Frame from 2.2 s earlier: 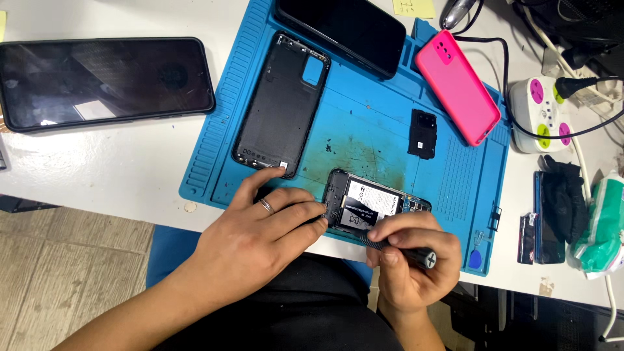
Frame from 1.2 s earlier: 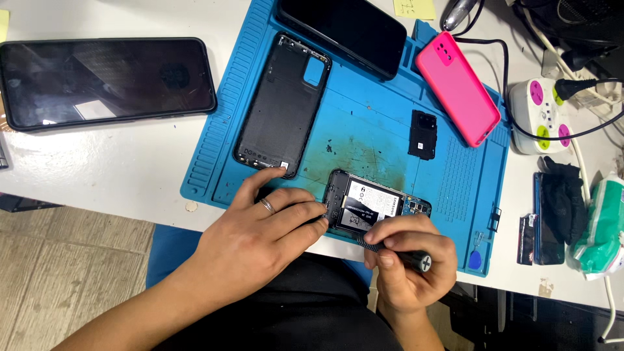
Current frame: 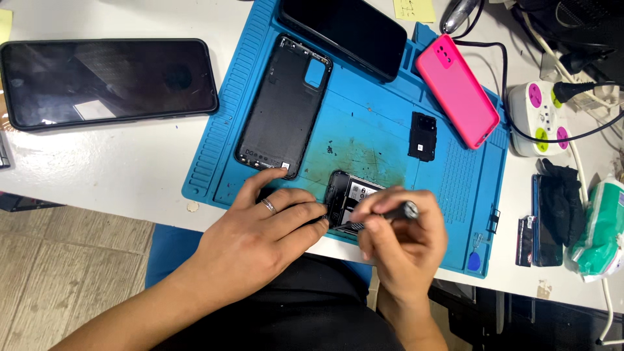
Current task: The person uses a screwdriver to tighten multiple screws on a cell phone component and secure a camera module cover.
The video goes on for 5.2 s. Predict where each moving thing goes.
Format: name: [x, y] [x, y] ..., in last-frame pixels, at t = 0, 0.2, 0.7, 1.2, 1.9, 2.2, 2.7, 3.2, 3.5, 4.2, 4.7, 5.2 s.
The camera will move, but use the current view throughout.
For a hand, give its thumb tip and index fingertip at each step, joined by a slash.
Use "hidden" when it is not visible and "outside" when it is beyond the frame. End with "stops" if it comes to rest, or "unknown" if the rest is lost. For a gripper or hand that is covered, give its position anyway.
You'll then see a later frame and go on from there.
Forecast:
black precision screwdriver: [376, 216] [406, 226] [423, 233] [418, 232] [399, 228] [418, 229] [437, 226] [454, 232] [450, 231] stops
left hand: [316, 222]/[322, 223] [316, 221]/[320, 225] [327, 236]/[342, 226] [331, 238]/[345, 226] [334, 231]/[342, 223] [342, 226]/[343, 227] [341, 210]/[333, 222] [319, 145]/[317, 144] [330, 145]/[330, 146] [334, 137]/[333, 141] [334, 153]/[333, 152] [330, 149]/[328, 153]
right hand: [367, 210]/[378, 207] [413, 221]/[414, 219] [439, 231]/[436, 230] [435, 237]/[432, 228] [394, 235]/[400, 221] [422, 235]/[428, 224] [440, 221]/[453, 216] [464, 236]/[469, 229] [459, 233]/[460, 224] stops

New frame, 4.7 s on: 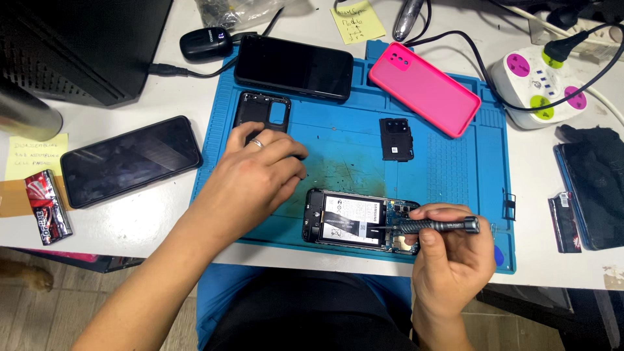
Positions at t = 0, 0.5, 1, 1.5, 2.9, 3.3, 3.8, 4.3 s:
left hand: [299, 175]/[297, 176] [293, 173]/[291, 177] [299, 174]/[293, 179] [311, 217]/[312, 220] [313, 240]/[313, 238] [313, 236]/[311, 237] [313, 240]/[311, 242] [320, 236]/[317, 241]

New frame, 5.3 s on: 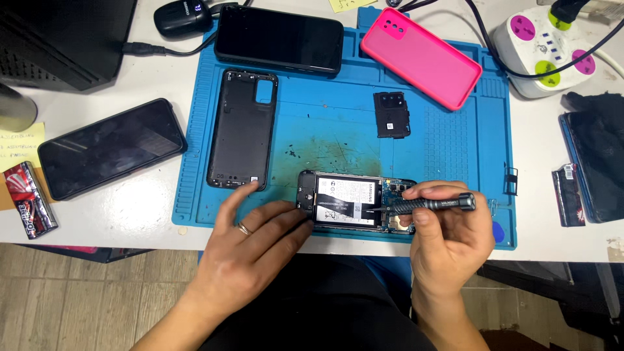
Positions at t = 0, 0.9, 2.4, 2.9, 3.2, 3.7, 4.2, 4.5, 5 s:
black precision screwdriver: [421, 205] [350, 214] [350, 213] [349, 214] [349, 214] [353, 216] [352, 216] [351, 217] [341, 217]
left hand: [301, 230]/[310, 223] [290, 229]/[292, 225] [286, 229]/[290, 226] [285, 229]/[290, 227] [283, 230]/[291, 228] [286, 232]/[295, 224] [293, 234]/[296, 224] [293, 236]/[297, 225] [286, 231]/[292, 221]
right hand: [423, 206]/[434, 201] [349, 218]/[355, 207] [351, 214]/[358, 206] [351, 215]/[356, 206] [352, 214]/[357, 206] [355, 217]/[361, 207] [354, 219]/[360, 208] [353, 218]/[358, 209] [333, 221]/[346, 212]

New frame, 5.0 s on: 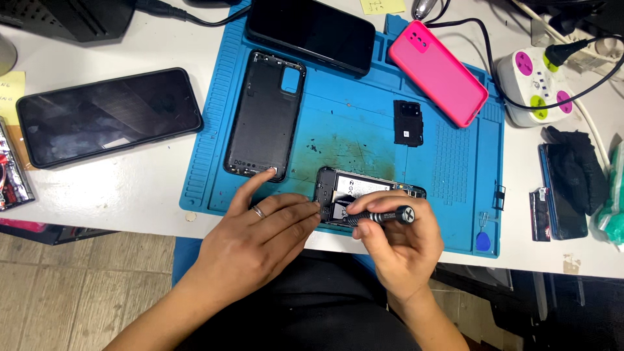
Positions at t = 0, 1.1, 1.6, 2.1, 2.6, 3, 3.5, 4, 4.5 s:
black precision screwdriver: [371, 217] [372, 222] [376, 223] [374, 235] [349, 275] [343, 272] [344, 269] [372, 278] [382, 279]
right hand: [362, 221]/[375, 214] [369, 222]/[377, 217] [375, 221]/[384, 218] [373, 231]/[379, 225] [338, 298]/[355, 298] [330, 290]/[341, 291] [333, 286]/[344, 283] [370, 307]/[388, 293] [381, 302]/[395, 291]

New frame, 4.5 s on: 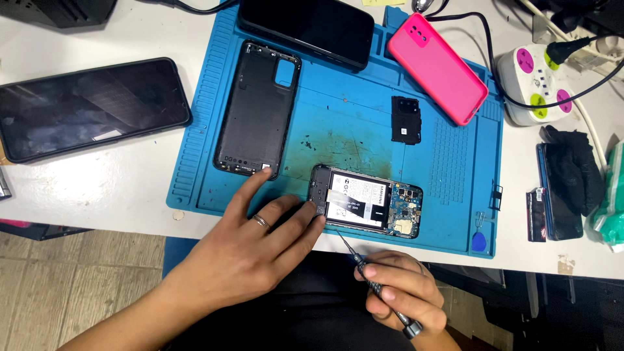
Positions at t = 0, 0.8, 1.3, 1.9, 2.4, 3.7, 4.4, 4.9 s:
black precision screwdriver: [374, 283] [391, 237] [377, 226] [374, 227] [359, 213] [364, 232] [363, 232] [352, 212]
right hand: [373, 307]/[388, 295] [398, 244]/[406, 232] [379, 230]/[387, 221] [375, 230]/[385, 223] [354, 215]/[363, 206] [378, 236]/[385, 228] [375, 236]/[383, 229] [372, 215]/[354, 200]

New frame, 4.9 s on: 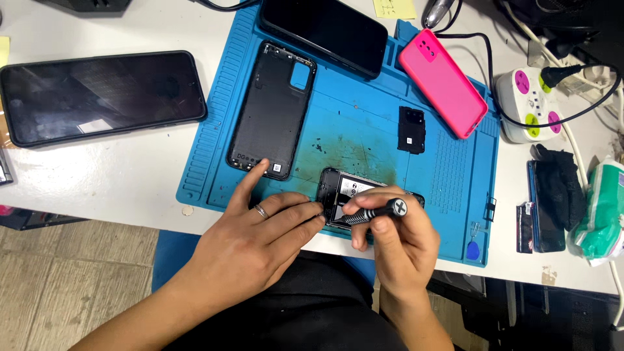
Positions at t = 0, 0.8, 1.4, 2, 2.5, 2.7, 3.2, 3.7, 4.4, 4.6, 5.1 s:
black precision screwdriver: [365, 214] [368, 226] [367, 214] [367, 219] [365, 224] [368, 220] [360, 234] [367, 234] [362, 232] [359, 226] [364, 223]
right hand: [385, 218]/[366, 203] [354, 236]/[369, 222] [373, 222]/[381, 204] [364, 226]/[387, 219] [378, 221]/[363, 212] [365, 228]/[381, 216] [365, 238]/[350, 226] [356, 240]/[372, 232] [354, 239]/[363, 229] [361, 229]/[357, 201] [360, 227]/[367, 196]

